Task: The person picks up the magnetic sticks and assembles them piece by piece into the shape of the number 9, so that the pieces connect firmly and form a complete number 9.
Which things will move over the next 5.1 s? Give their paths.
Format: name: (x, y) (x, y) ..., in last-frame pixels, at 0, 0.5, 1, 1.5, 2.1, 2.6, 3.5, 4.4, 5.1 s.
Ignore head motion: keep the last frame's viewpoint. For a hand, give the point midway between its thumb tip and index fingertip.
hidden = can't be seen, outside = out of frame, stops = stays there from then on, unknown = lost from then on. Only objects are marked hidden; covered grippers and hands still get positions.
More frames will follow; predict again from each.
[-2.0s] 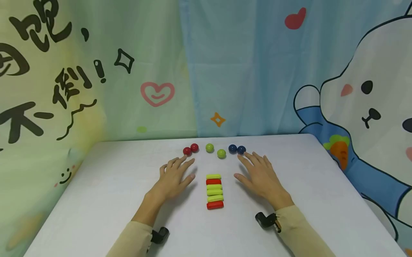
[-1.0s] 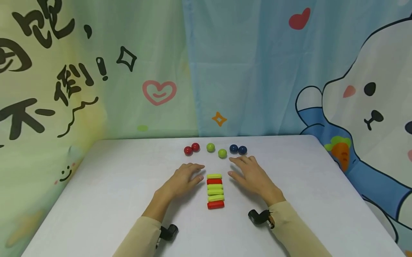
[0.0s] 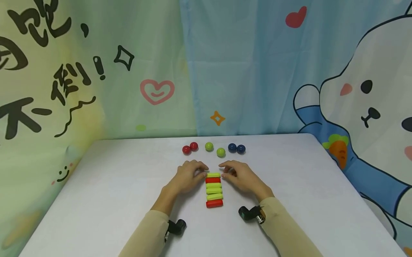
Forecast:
yellow-green magnetic stick: (213, 175) (213, 175) (213, 174) (212, 173) (212, 172) (212, 173) (212, 171) (210, 166) (209, 164)
left hand: (212, 171) (211, 172) (211, 173) (211, 171) (211, 171) (211, 171) (212, 170) (210, 165) (209, 163)
right hand: (225, 170) (223, 171) (223, 173) (223, 171) (222, 171) (223, 171) (222, 170) (220, 165) (218, 163)

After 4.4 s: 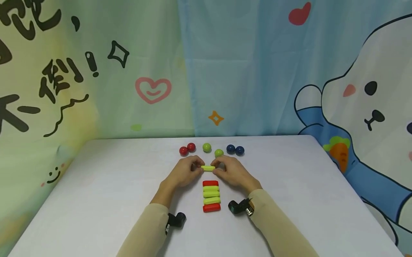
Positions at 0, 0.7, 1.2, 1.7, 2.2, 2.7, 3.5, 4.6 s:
right hand: (218, 167) (216, 165) (216, 165) (217, 164) (218, 165) (222, 166) (235, 167) (238, 156)

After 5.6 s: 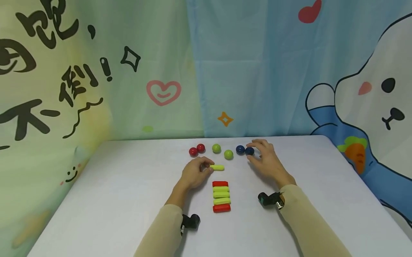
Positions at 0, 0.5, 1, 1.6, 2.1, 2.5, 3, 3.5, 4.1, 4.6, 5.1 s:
blue magnetic ball: (250, 151) (250, 152) (249, 156) (248, 158) (241, 160) (237, 164) (229, 165) stops
right hand: (252, 150) (251, 152) (251, 155) (250, 158) (245, 160) (241, 163) (233, 164) stops

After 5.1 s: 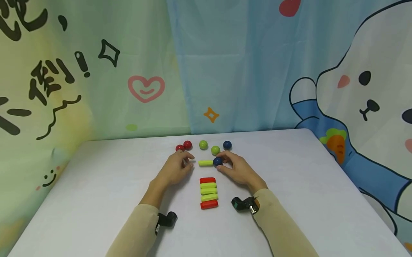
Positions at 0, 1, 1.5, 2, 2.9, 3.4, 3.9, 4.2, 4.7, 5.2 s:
red magnetic ball: (180, 148) (180, 148) (180, 149) (180, 152) (187, 157) (192, 161) stops
left hand: (198, 161) (190, 148) (190, 149) (189, 151) (195, 155) (200, 160) stops

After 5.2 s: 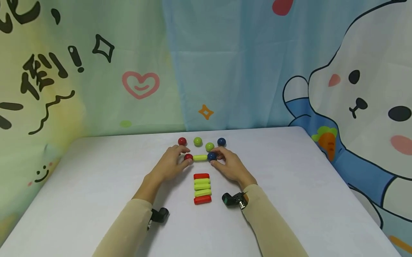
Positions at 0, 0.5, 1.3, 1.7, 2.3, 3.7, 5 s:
red magnetic stick: (202, 176) (202, 176) (202, 176) (202, 176) (203, 177) (194, 172) (188, 169)
left hand: (196, 156) (200, 159) (208, 169) (208, 170) (209, 173) (203, 171) (191, 166)

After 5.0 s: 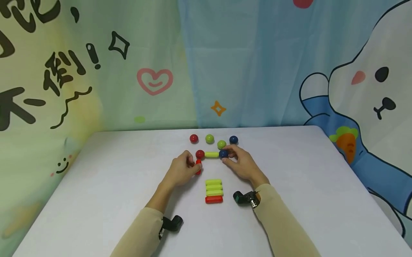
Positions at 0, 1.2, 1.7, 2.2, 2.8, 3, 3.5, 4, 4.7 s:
left hand: (202, 164) (204, 164) (205, 164) (204, 163) (204, 159) (202, 156) (198, 150) (196, 144) (200, 143)

